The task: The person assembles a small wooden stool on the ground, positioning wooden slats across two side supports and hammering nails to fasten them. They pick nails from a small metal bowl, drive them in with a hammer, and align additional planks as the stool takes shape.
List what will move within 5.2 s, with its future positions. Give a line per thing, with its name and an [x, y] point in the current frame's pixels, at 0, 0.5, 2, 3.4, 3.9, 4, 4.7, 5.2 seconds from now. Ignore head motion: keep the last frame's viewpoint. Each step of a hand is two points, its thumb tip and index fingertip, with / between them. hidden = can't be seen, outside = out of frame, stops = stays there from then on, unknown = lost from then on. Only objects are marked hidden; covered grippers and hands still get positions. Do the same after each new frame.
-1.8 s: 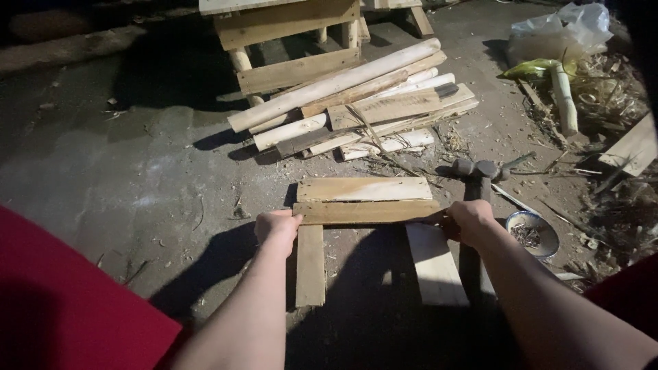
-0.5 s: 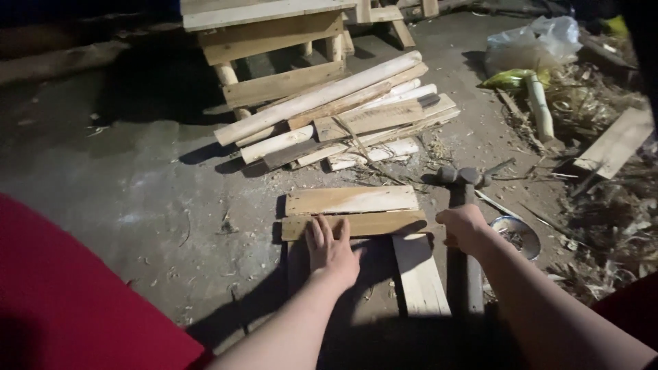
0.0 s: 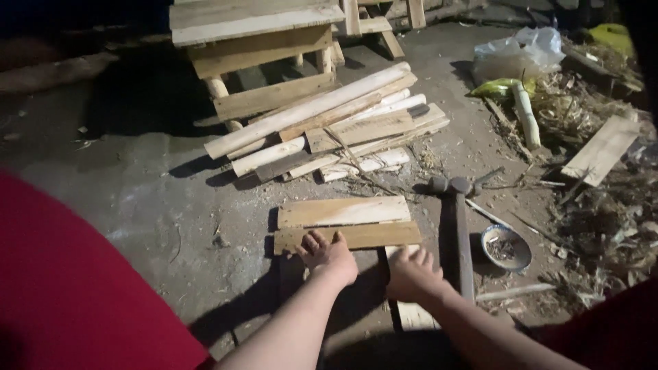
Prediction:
long pale wooden plank: [370, 142] [370, 142] [370, 142] [369, 123] [362, 128] [364, 130] [361, 139] [320, 187]
left hand: [339, 261]/[333, 232] [337, 248]/[324, 242] [261, 171]/[243, 151] [287, 149]/[290, 149] [293, 149]/[288, 148] [298, 147]/[297, 150] [284, 147]/[282, 144] [195, 224]/[201, 218]
right hand: [385, 268]/[413, 247] [398, 300]/[406, 265] [404, 304]/[405, 255] [406, 313]/[406, 252] [403, 308]/[405, 252] [403, 301]/[405, 251] [401, 283]/[406, 253] [416, 266]/[415, 253]

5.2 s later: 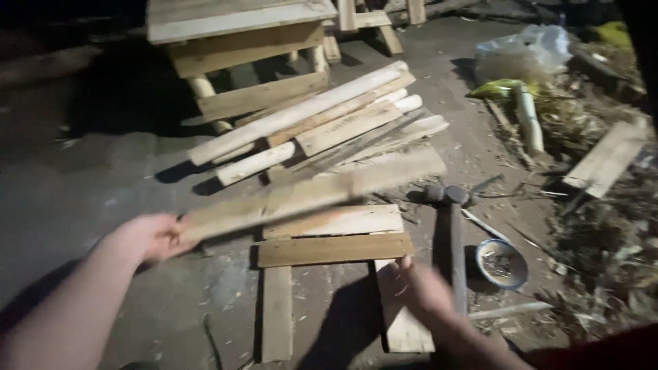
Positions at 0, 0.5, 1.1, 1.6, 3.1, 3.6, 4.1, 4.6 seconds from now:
long pale wooden plank: [314, 193] [274, 295] [276, 291] stops
left hand: [182, 231]/[189, 224] [134, 308]/[136, 300] [131, 303]/[132, 295] [243, 305]/[229, 272] [249, 290]/[227, 266] [250, 280]/[226, 266] [249, 280]/[227, 267] [250, 312]/[237, 272]
right hand: [413, 280]/[412, 265] [415, 278]/[415, 278] [408, 292]/[413, 284] [408, 295]/[412, 283] [406, 291]/[412, 283] [406, 293]/[412, 282] [410, 290]/[417, 291] [407, 288]/[417, 290]

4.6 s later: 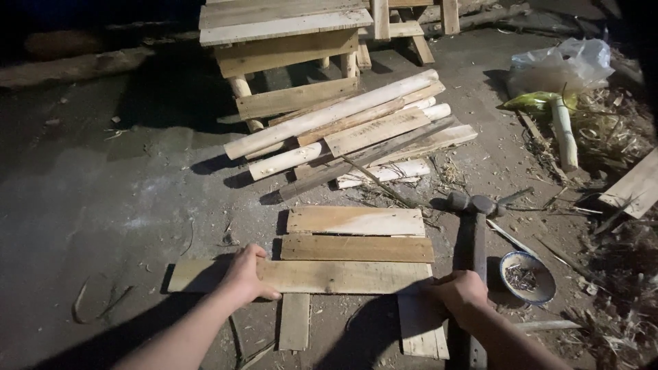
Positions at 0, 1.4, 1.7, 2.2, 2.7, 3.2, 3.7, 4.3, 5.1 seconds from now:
long pale wooden plank: [300, 277] [303, 277] [303, 278] [303, 278] [303, 277] [277, 269] [231, 206] [191, 245] [191, 245]
short grey-tan wooden slat: [377, 132] [377, 132] [377, 132] [377, 132] [377, 132] [377, 132] [377, 132] [377, 132] [394, 124]
left hand: [273, 296]/[264, 258] [274, 298]/[276, 265] [273, 297]/[275, 266] [277, 295]/[278, 264] [276, 295]/[279, 265] [241, 255]/[246, 252] [179, 235]/[177, 235] [220, 205]/[214, 186] [346, 141]/[347, 138]
right hand: [427, 288]/[437, 291] [423, 291]/[448, 302] [425, 291]/[439, 302] [427, 288]/[438, 298] [426, 287]/[436, 294] [422, 295]/[420, 290] [405, 321]/[419, 285] [414, 305]/[418, 281] [420, 308]/[426, 282]

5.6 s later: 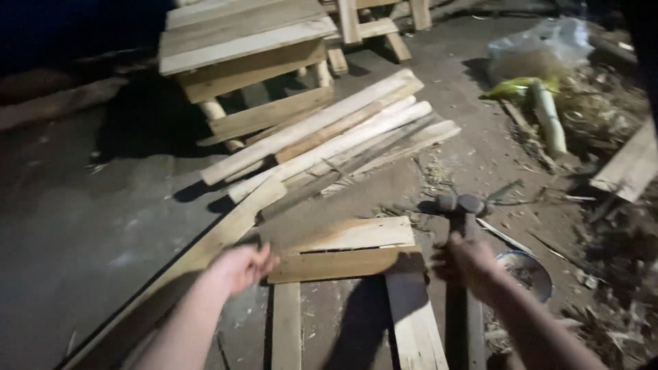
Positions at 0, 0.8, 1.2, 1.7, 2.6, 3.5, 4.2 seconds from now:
short grey-tan wooden slat: [334, 214] [332, 311] [333, 311] [333, 307] [334, 305] stops
left hand: [266, 255]/[269, 247] [258, 329]/[248, 336] [261, 320]/[253, 316] [262, 315]/[255, 308] [263, 313]/[256, 306] stops
right hand: [449, 238]/[434, 251] [419, 316]/[427, 320] [409, 298]/[424, 306] [412, 298]/[421, 298] [414, 300]/[423, 300] [422, 300]/[426, 300] [419, 296]/[427, 329]

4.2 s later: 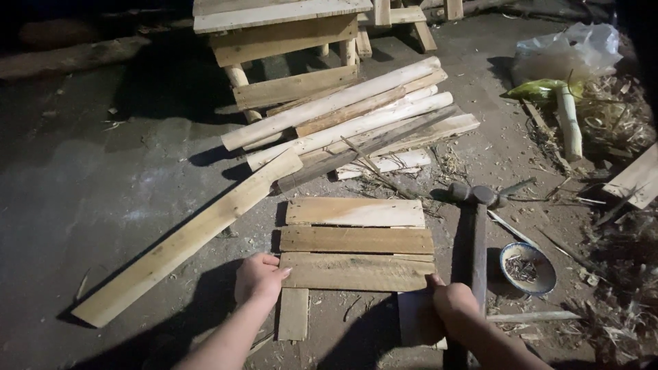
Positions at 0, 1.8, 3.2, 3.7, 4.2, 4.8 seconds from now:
left hand: [285, 273]/[277, 268] [359, 297]/[376, 265] [356, 320]/[378, 268] [353, 314]/[373, 275] [371, 291]/[375, 265] [372, 300]/[372, 263]
right hand: [435, 276]/[439, 308] [436, 264]/[438, 280] [544, 246]/[545, 255] [454, 238]/[445, 233] [418, 276]/[419, 276] [421, 283]/[425, 268]

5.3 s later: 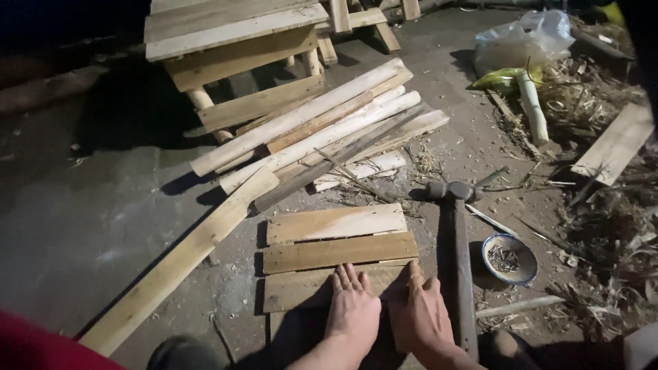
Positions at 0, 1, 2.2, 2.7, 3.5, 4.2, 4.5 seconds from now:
small metal nail: hidden [401, 276] hidden [419, 271] [414, 273] [429, 272] [427, 275]
left hand: [368, 306]/[361, 273] [399, 280]/[404, 272] [394, 271]/[405, 279] [406, 285]/[418, 275] [410, 280]/[411, 274] [425, 280]/[423, 275] [422, 279]/[421, 273]
right hand: [394, 301]/[417, 263] [416, 272]/[435, 260] [411, 278]/[436, 233] [428, 277]/[450, 254] [508, 232]/[503, 217] [494, 263]/[495, 257] [443, 289]/[435, 282]

